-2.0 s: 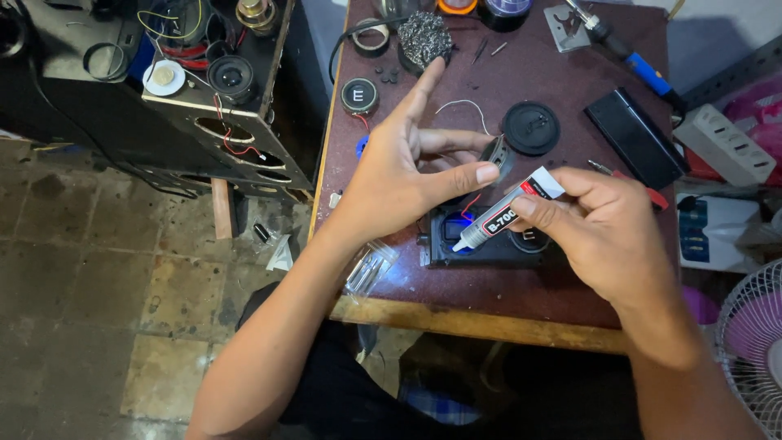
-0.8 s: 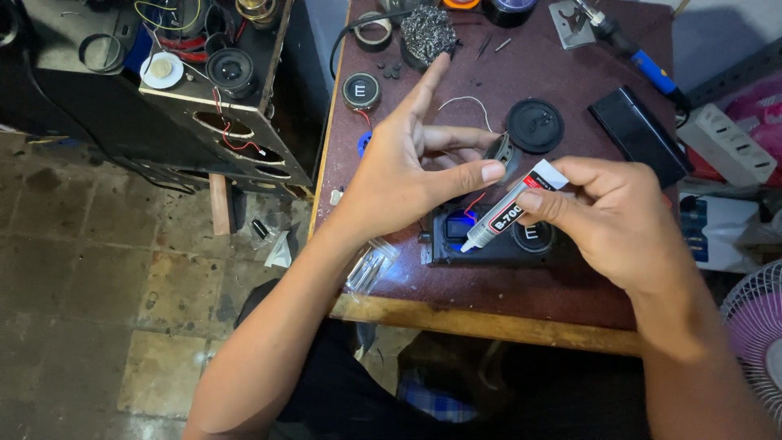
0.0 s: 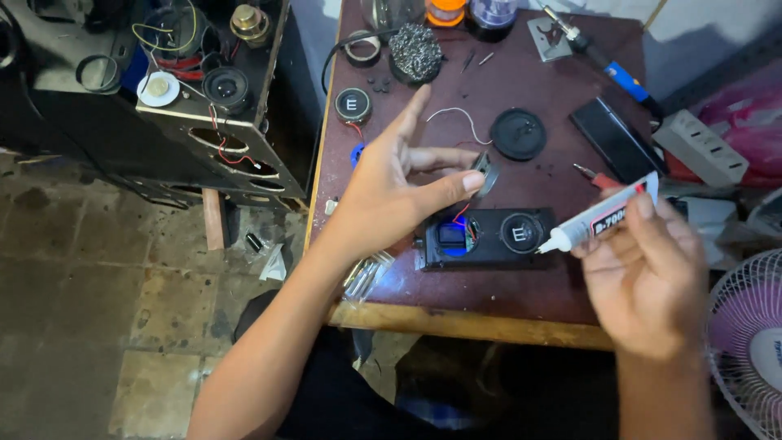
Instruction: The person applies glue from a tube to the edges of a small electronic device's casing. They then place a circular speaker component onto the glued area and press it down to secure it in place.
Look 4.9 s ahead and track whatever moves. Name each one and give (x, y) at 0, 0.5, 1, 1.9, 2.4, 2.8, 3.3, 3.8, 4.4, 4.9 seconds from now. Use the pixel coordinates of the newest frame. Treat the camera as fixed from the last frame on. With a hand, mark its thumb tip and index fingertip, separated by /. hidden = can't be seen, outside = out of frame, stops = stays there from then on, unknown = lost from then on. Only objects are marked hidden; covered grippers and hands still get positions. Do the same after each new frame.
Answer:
white B-7000 glue tube: (604, 216) (591, 214) (603, 179) (624, 313) (566, 327) (607, 335) (550, 354) (551, 346) (559, 339) (571, 326)
small round speaker driver: (484, 176) (483, 207) (500, 221) (525, 229) (519, 229) (525, 237) (544, 247) (541, 253) stops
black rectangular speaker casing: (486, 238) (493, 242) (508, 244) (520, 245) (519, 246) (520, 250) (533, 256) (543, 250) stops
left hand: (477, 178)/(420, 85) (479, 205)/(421, 117) (494, 226)/(433, 144) (527, 243)/(461, 143) (523, 241)/(464, 144) (528, 249)/(466, 151) (549, 263)/(480, 164) stops
right hand: (636, 204)/(617, 196) (633, 214)/(613, 196) (637, 181)/(617, 168) (647, 326)/(660, 317) (566, 339)/(581, 323) (612, 361)/(641, 346) (541, 367)/(549, 361) (533, 359)/(541, 350) (545, 352)/(548, 341) (559, 330)/(575, 327)

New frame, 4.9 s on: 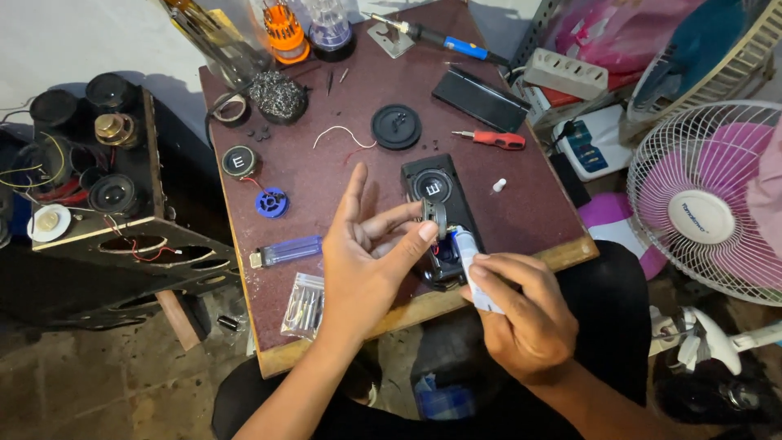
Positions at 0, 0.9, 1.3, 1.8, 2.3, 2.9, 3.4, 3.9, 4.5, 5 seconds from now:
white B-7000 glue tube: (477, 270) (483, 256) (484, 263) (508, 267) (546, 190) (576, 127) (469, 185) (463, 198) (456, 210) (468, 228)
left hand: (429, 229)/(358, 168) (427, 217)/(359, 168) (427, 220)/(359, 168) (425, 223)/(359, 170) (425, 216)/(357, 165) (418, 211)/(357, 162) stops
right hand: (474, 278)/(475, 270) (483, 264)/(491, 255) (481, 272)/(486, 265) (508, 279)/(519, 267) (559, 178)/(560, 163) (595, 101)/(585, 106) (464, 174)/(460, 163) (455, 195)/(456, 183) (447, 217)/(442, 201) (455, 242)/(455, 220)

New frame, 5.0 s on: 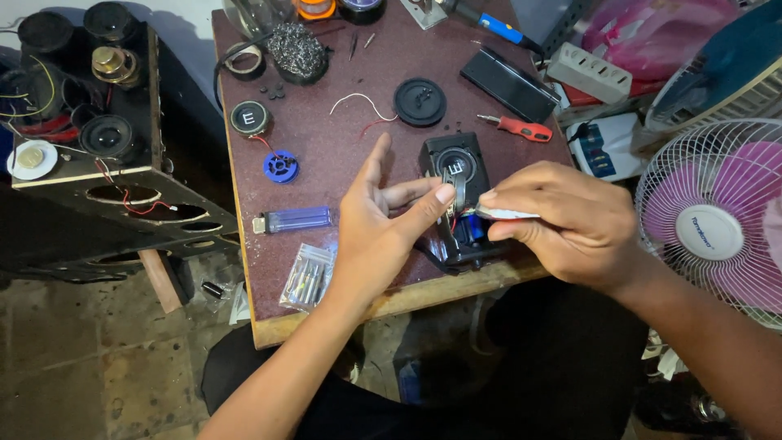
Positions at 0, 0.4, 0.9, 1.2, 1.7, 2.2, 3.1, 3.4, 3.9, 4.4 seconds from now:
white B-7000 glue tube: (503, 213) (533, 194) (589, 111) (571, 92) (580, 197) (565, 208) (583, 222) (593, 230) stops
small round speaker driver: (453, 192) (454, 191) (449, 194) (450, 193) (462, 193) (474, 203) (488, 210) (483, 210) (481, 207) (485, 202)
left hand: (447, 189)/(383, 136) (449, 188)/(384, 135) (443, 193)/(379, 134) (445, 193)/(380, 129) (461, 203)/(378, 117) (494, 222)/(399, 111) (506, 233)/(444, 131) (503, 235)/(420, 112) (509, 230)/(407, 102) (506, 229)/(404, 104)
right hand: (485, 227)/(488, 204) (528, 212)/(531, 183) (625, 98)/(608, 94) (585, 110)/(594, 106) (591, 204)/(602, 204) (567, 216)/(577, 220) (514, 240)/(471, 187) (512, 230)/(470, 187) (500, 231)/(447, 189) (503, 223)/(458, 194)

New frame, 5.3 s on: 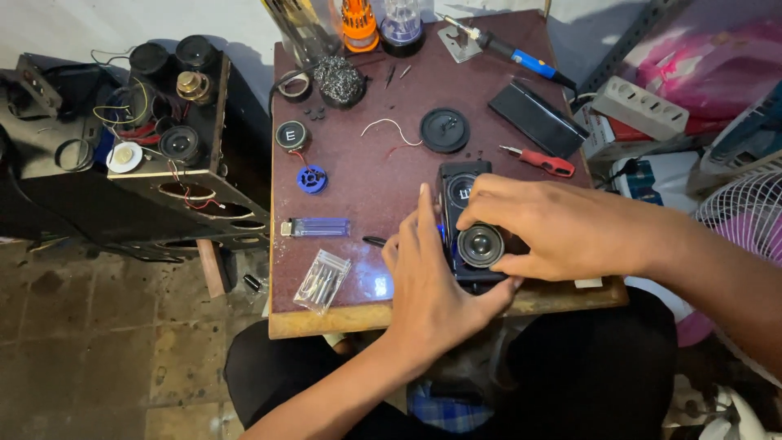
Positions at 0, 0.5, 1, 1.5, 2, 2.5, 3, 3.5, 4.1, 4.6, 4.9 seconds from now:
small round speaker driver: (480, 244) (468, 239) (463, 231) (458, 227) stops
left hand: (513, 281)/(421, 190) (480, 285)/(426, 171) (459, 280)/(421, 162) (453, 277)/(417, 158) (452, 276)/(414, 157) (451, 276)/(413, 156) (448, 277)/(414, 158) (450, 278)/(416, 157) (450, 277)/(418, 157) (453, 265)/(419, 159) (454, 264)/(420, 159)
right hand: (499, 271)/(464, 231) (484, 273)/(457, 228) (480, 260)/(457, 222) (472, 260)/(452, 214) (472, 264)/(452, 216) (473, 266)/(455, 214) (469, 265)/(451, 218) (473, 250)/(448, 217) (470, 255)/(455, 221) (469, 252)/(456, 215) (469, 250)/(460, 216)

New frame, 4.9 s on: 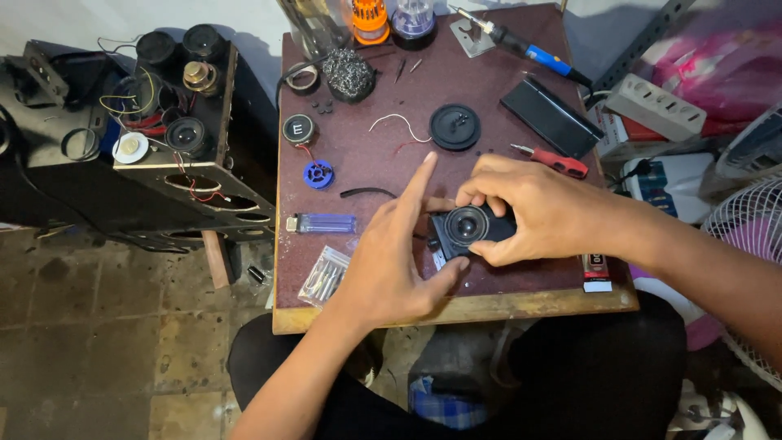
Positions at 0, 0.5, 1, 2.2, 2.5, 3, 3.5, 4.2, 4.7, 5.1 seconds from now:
left hand: (463, 265)/(432, 156) (462, 259)/(428, 150) (459, 249)/(424, 141) (457, 248)/(432, 153) (461, 263)/(424, 150) (461, 279)/(428, 154) (462, 280)/(434, 156) (453, 269)/(433, 149) (471, 250)/(464, 142) (472, 253)/(477, 142)
right hand: (478, 250)/(470, 215) (479, 248)/(467, 213) (476, 247)/(458, 204) (476, 246)/(465, 211) (480, 245)/(467, 211) (478, 247)/(464, 213) (477, 253)/(460, 217) (485, 228)/(456, 205) (485, 213)/(476, 202) (482, 211)/(474, 207)

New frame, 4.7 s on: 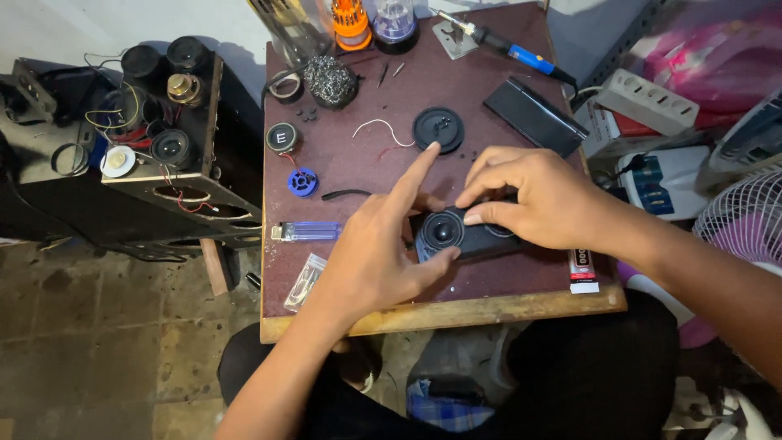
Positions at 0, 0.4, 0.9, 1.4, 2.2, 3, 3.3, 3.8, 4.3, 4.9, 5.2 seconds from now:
small round speaker driver: (444, 230) (443, 230) (438, 234) (436, 234) (437, 233) (424, 218) (417, 211) (420, 209) (419, 209) (410, 212) (410, 212)
black rectangular speaker casing: (470, 236) (473, 236) (470, 241) (465, 241) (464, 240) (449, 227) (442, 225) (443, 235) stops
left hand: (449, 256)/(437, 148) (451, 258)/(451, 147) (447, 258)/(455, 149) (445, 275)/(438, 154) (438, 266)/(436, 156) (400, 262)/(390, 156) (405, 259)/(390, 148) (402, 260)/(380, 142) (399, 260)/(379, 141) (396, 235)/(392, 128) (394, 241)/(392, 128)
right hand: (465, 217)/(456, 206) (463, 216)/(454, 211) (458, 228)/(454, 220) (455, 230)/(455, 222) (453, 228)/(463, 223) (461, 265)/(457, 200) (443, 268)/(454, 196) (433, 236)/(433, 196) (428, 233)/(431, 192) (431, 232)/(421, 192) (432, 230)/(421, 192)

